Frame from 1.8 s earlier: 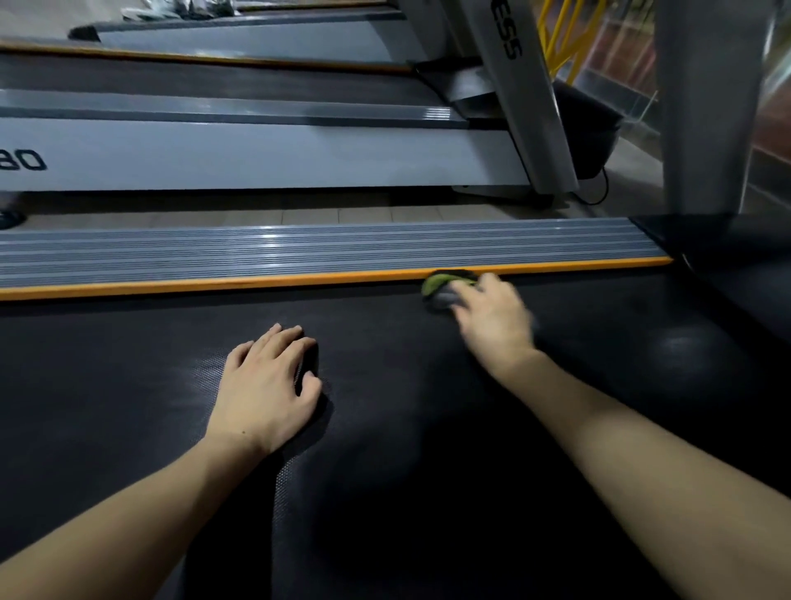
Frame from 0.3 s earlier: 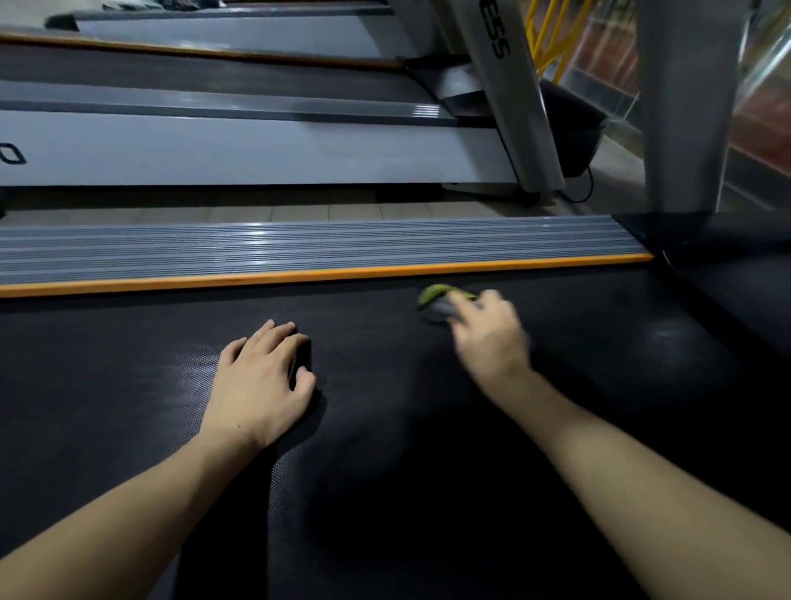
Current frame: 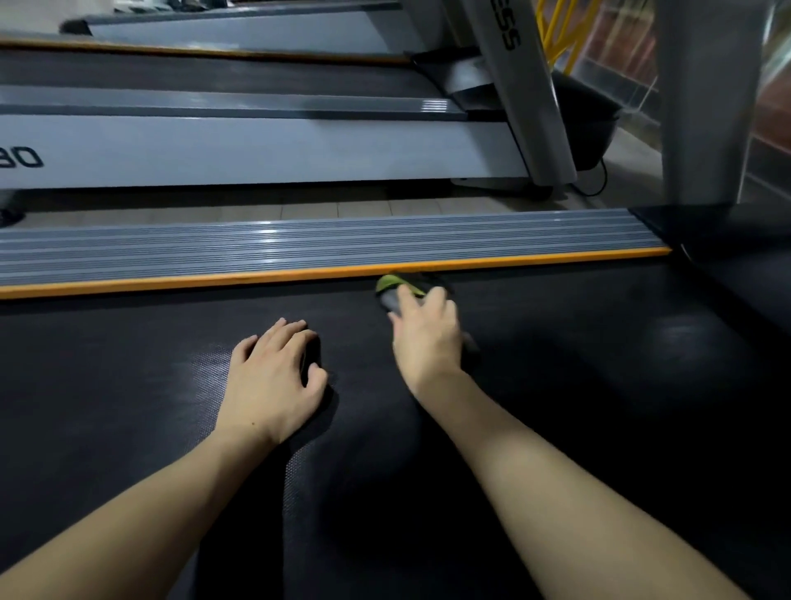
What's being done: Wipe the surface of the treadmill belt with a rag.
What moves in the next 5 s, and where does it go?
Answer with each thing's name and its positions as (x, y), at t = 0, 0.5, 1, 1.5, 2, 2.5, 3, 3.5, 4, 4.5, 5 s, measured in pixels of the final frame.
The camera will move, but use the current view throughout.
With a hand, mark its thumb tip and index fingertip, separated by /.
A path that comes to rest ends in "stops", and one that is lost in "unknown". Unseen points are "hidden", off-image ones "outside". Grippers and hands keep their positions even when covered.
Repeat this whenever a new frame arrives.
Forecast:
grey and green rag: (395, 294) (385, 287) (436, 284) (472, 291) (511, 304) (523, 314) (547, 329) (502, 338) (385, 337) (382, 385) (387, 446)
right hand: (394, 314)/(408, 293) (387, 308)/(397, 287) (441, 306)/(444, 294) (473, 310)/(482, 298) (522, 330)/(532, 313) (539, 338)/(548, 319) (563, 352)/(567, 333) (524, 362)/(524, 341) (404, 347)/(403, 322) (402, 386)/(391, 360) (415, 448)/(397, 421)

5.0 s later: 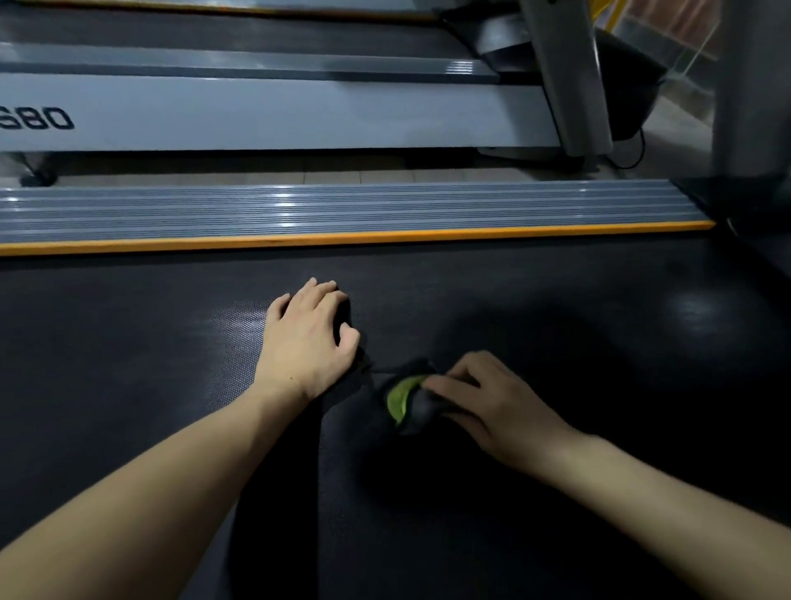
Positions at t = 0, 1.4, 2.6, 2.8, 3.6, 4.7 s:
grey and green rag: (418, 405) (476, 314) (535, 363) (534, 428) (387, 320) (395, 368)
left hand: (344, 327)/(342, 304) (385, 414)/(385, 387) (389, 414)/(390, 388) (388, 415)/(388, 390) (307, 489)/(318, 454) (322, 587)/(319, 519)
right hand: (445, 408)/(428, 382) (492, 328)/(487, 307) (557, 384)/(549, 354) (557, 446)/(544, 411) (401, 329)/(396, 308) (412, 381)/(409, 349)

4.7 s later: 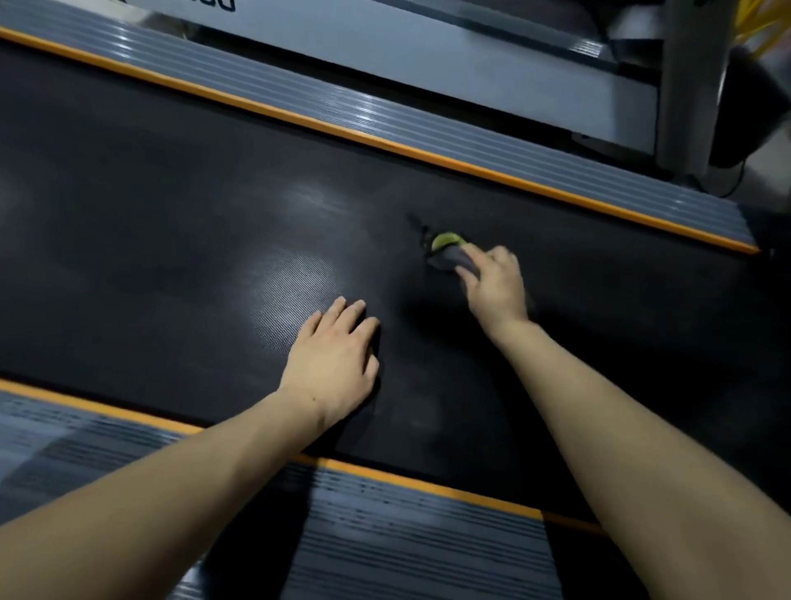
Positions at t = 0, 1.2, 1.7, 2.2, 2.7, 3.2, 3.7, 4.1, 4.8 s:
grey and green rag: (451, 255) (489, 301) (529, 295) (563, 288) (578, 299) (568, 393) (547, 387) (577, 393) (482, 365)
left hand: (370, 352)/(374, 322) (409, 399)/(408, 375) (412, 404)/(415, 380) (411, 407)/(417, 383) (413, 407)/(417, 382) (415, 409)/(415, 386) (345, 417)/(351, 390) (350, 409)/(353, 385) (354, 411)/(360, 377)
right hand: (460, 266)/(465, 246) (502, 322)/(502, 296) (542, 313)/(543, 291) (572, 297)/(577, 278) (590, 319)/(595, 298) (562, 408)/(576, 381) (538, 401)/(557, 398) (575, 411)/(593, 405) (480, 388)/(498, 383)

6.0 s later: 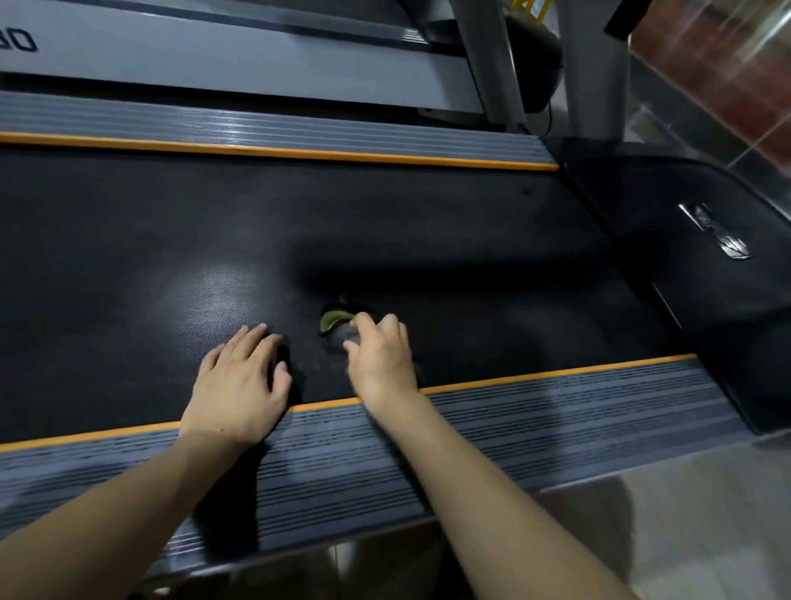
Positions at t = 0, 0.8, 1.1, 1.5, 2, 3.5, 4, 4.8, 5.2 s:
grey and green rag: (340, 330) (410, 285) (356, 366) (331, 316) (330, 362) (473, 320) (313, 333) (250, 316) (250, 302)
left hand: (281, 365)/(277, 343) (278, 364)/(274, 343) (277, 363)/(270, 342) (274, 363)/(267, 344) (273, 363)/(266, 344) (276, 361)/(276, 348) (260, 354)/(258, 335) (129, 351)/(138, 315) (152, 339)/(161, 307)
right hand: (348, 345)/(355, 333) (416, 297)/(422, 288) (369, 375)/(365, 357) (344, 325)/(342, 310) (338, 367)/(335, 349) (472, 336)/(487, 324) (316, 346)/(330, 331) (253, 330)/(268, 313) (260, 314)/(266, 306)

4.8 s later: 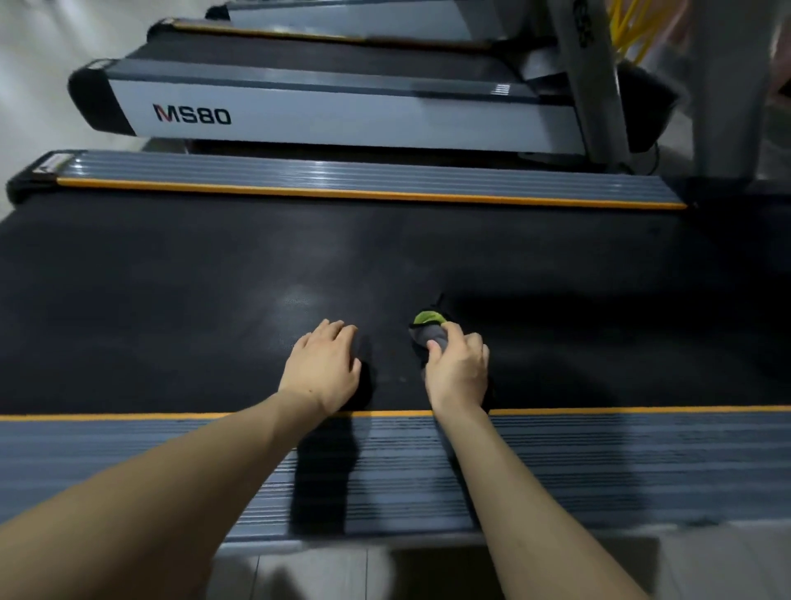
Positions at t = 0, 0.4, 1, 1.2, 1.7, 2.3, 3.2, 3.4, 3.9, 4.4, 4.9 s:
grey and green rag: (430, 332) (420, 321) (423, 230) (426, 215) (370, 211) (376, 209) (327, 205) (348, 208) (322, 213) (306, 216) (314, 220)
left hand: (353, 352)/(352, 324) (359, 345)/(360, 320) (366, 248)/(369, 232) (350, 238)/(353, 224) (311, 244)/(314, 237) (296, 239)/(300, 235) (295, 242)/(299, 238) (295, 245)/(299, 241) (295, 247)/(299, 243) stops
right hand: (432, 343)/(444, 331) (427, 332)/(433, 325) (427, 237)/(432, 233) (429, 218)/(435, 215) (377, 215)/(382, 210) (385, 214)/(387, 209) (334, 210)/(336, 206) (355, 211)/(355, 207) (329, 218)/(331, 211) (313, 226)/(314, 221) (323, 228)/(324, 224)

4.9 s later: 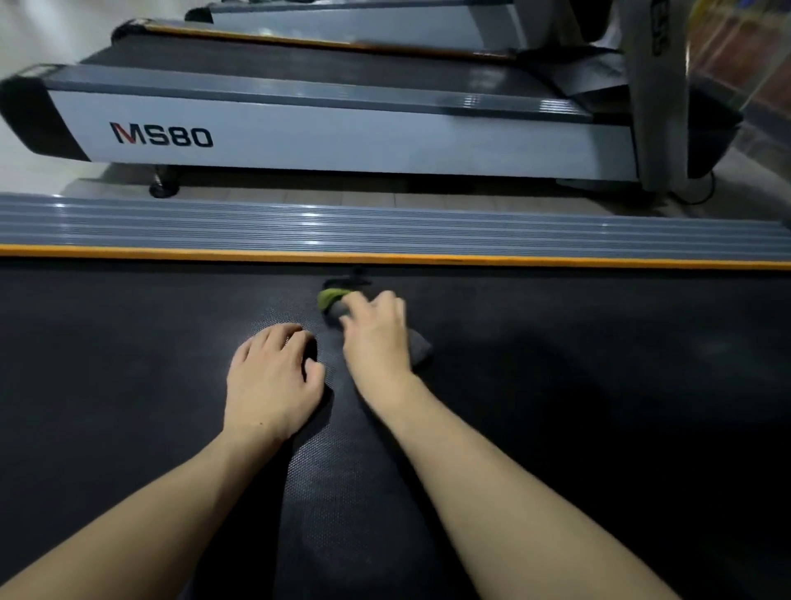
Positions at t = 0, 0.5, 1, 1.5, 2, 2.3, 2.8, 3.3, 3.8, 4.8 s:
grey and green rag: (337, 308) (396, 297) (483, 309) (533, 337) (460, 335) (359, 330) (334, 366) (324, 419) (316, 455) (396, 347)
left hand: (307, 362)/(307, 349) (308, 362)/(310, 352) (311, 363)/(315, 355) (302, 404)/(308, 384) (280, 421)/(286, 406) (283, 407)/(293, 380) (277, 414)/(291, 365) (269, 397)/(287, 363) (269, 466)/(276, 413) (336, 487)/(334, 441)
right hand: (352, 320)/(354, 313) (403, 313)/(409, 305) (483, 328)/(490, 321) (541, 351)/(549, 346) (471, 350)/(476, 338) (369, 336)/(373, 324) (349, 371)/(347, 354) (341, 422)/(339, 403) (333, 461)/(334, 443) (403, 354)/(412, 342)

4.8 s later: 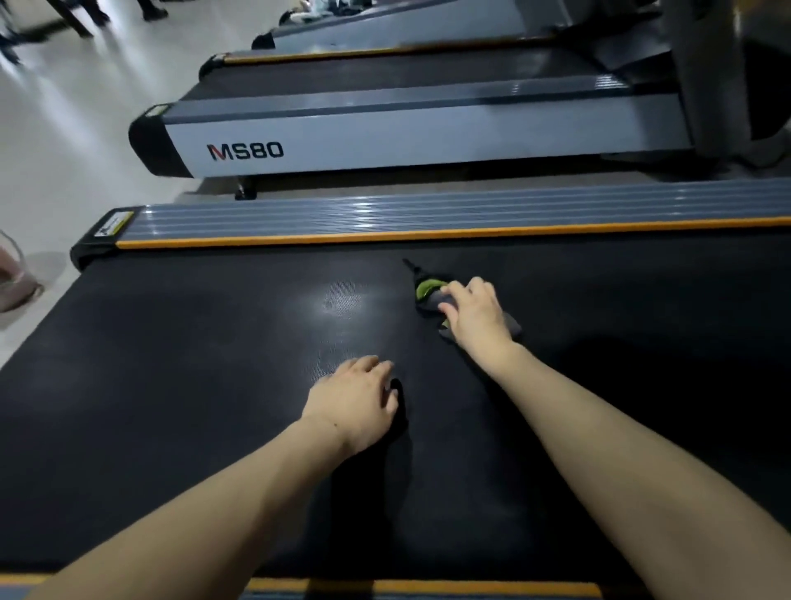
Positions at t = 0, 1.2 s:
grey and green rag: (436, 299) (486, 312)
left hand: (394, 384)/(392, 360) (435, 389)/(426, 380)
right hand: (442, 304)/(449, 296) (493, 319)/(501, 311)

